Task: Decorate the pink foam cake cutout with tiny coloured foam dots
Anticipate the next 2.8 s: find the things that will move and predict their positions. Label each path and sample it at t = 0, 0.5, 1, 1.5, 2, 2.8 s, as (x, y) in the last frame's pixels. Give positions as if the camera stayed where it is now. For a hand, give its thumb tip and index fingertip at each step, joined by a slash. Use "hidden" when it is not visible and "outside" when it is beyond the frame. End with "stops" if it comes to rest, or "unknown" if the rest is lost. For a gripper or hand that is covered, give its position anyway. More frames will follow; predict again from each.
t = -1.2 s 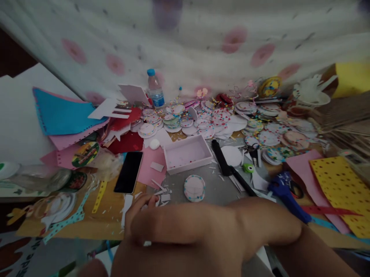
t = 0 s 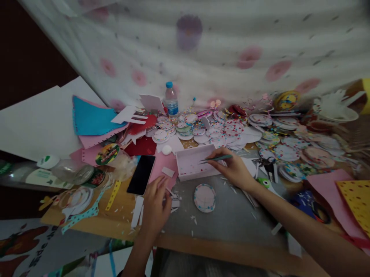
teal tweezers: (217, 158) (217, 173) (205, 168) (248, 201) (254, 233) (235, 221)
left hand: (167, 192)/(173, 182) (185, 185)/(195, 179) (184, 185)/(194, 179) (189, 189)/(194, 180) (206, 215)/(211, 220) (195, 215)/(201, 219)
right hand: (208, 162)/(210, 160) (209, 173)/(211, 175) (202, 168)/(202, 170) (229, 196)/(234, 200) (236, 229)/(245, 234) (224, 218)/(233, 220)

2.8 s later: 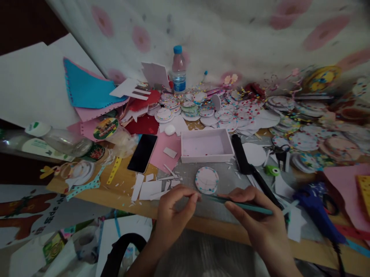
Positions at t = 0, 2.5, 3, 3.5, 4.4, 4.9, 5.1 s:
teal tweezers: (240, 205) (190, 193) (188, 208) (201, 213) stops
blue hot glue gun: (316, 208) hidden hidden hidden (257, 202) (257, 202) (262, 202)
left hand: (195, 196)/(201, 200) (191, 174)/(198, 186) (191, 184)/(193, 203) (206, 195)/(203, 210) stops

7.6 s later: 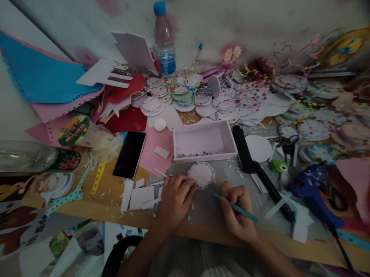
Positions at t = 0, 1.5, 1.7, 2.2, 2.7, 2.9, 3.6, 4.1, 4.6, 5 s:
teal tweezers: (236, 207) (239, 209) (243, 213) (295, 220) (255, 170) (235, 160) (223, 156) (214, 157) (222, 151) (225, 145)
left hand: (195, 187)/(197, 183) (196, 188)/(197, 184) (194, 191)/(196, 181) (181, 171)/(184, 159) (180, 168)/(189, 167) (180, 169)/(189, 167) (181, 169)/(190, 168) (180, 170)/(189, 168) (180, 169)/(189, 168) (181, 167)/(188, 164)
right hand: (224, 195)/(231, 204) (228, 197)/(236, 207) (235, 202)/(244, 212) (265, 203)/(286, 204) (240, 169)/(246, 171) (228, 159)/(227, 166) (223, 155)/(219, 161) (214, 155)/(210, 162) (221, 151)/(220, 155) (219, 143)/(231, 145)

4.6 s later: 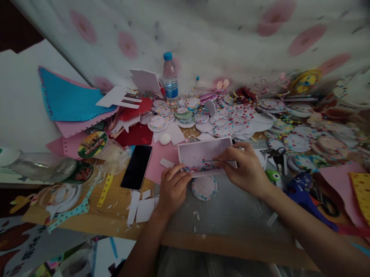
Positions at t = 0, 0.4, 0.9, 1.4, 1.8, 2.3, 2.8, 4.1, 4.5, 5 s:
teal tweezers: (223, 160) (225, 155) (227, 147) (233, 146) (236, 146) (240, 149) (266, 187) (223, 241) (194, 245) (197, 250)
left hand: (186, 178)/(195, 176) (187, 176)/(193, 172) (198, 152)/(198, 148) (199, 151)/(204, 152) (196, 151)/(201, 150) (201, 157)/(204, 148) (208, 188)/(214, 190) (218, 224)/(226, 242) (199, 216)/(198, 246) (203, 221)/(199, 249)
right hand: (221, 160)/(221, 163) (220, 153)/(229, 154) (220, 146)/(231, 147) (227, 144)/(239, 147) (229, 145)/(242, 146) (233, 149)/(248, 151) (256, 186)/(273, 188) (242, 248)/(230, 259) (290, 209)/(292, 196) (301, 202)/(317, 203)

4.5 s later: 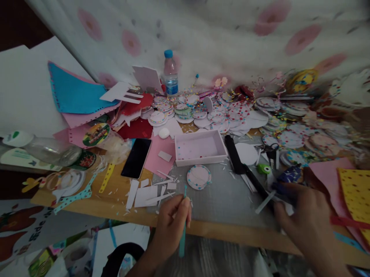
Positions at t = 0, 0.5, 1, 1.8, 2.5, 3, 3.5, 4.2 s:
teal tweezers: (184, 221) (186, 226) (194, 222) (198, 215) (198, 216) (196, 227) (204, 220) (236, 200)
blue hot glue gun: (291, 185) (296, 188) (282, 217) (261, 223) (260, 222) (278, 206) (294, 191) (294, 191)
left hand: (189, 197)/(188, 224) (192, 201)/(188, 227) (199, 204)/(195, 225) (202, 209)/(195, 230) (202, 210)/(194, 229) (202, 207)/(194, 228) (204, 195)/(207, 218) (199, 193)/(201, 190)
right hand: (277, 197)/(279, 186) (289, 194)/(303, 195) (253, 218)/(251, 211) (238, 226)/(238, 206) (239, 224)/(236, 207) unknown

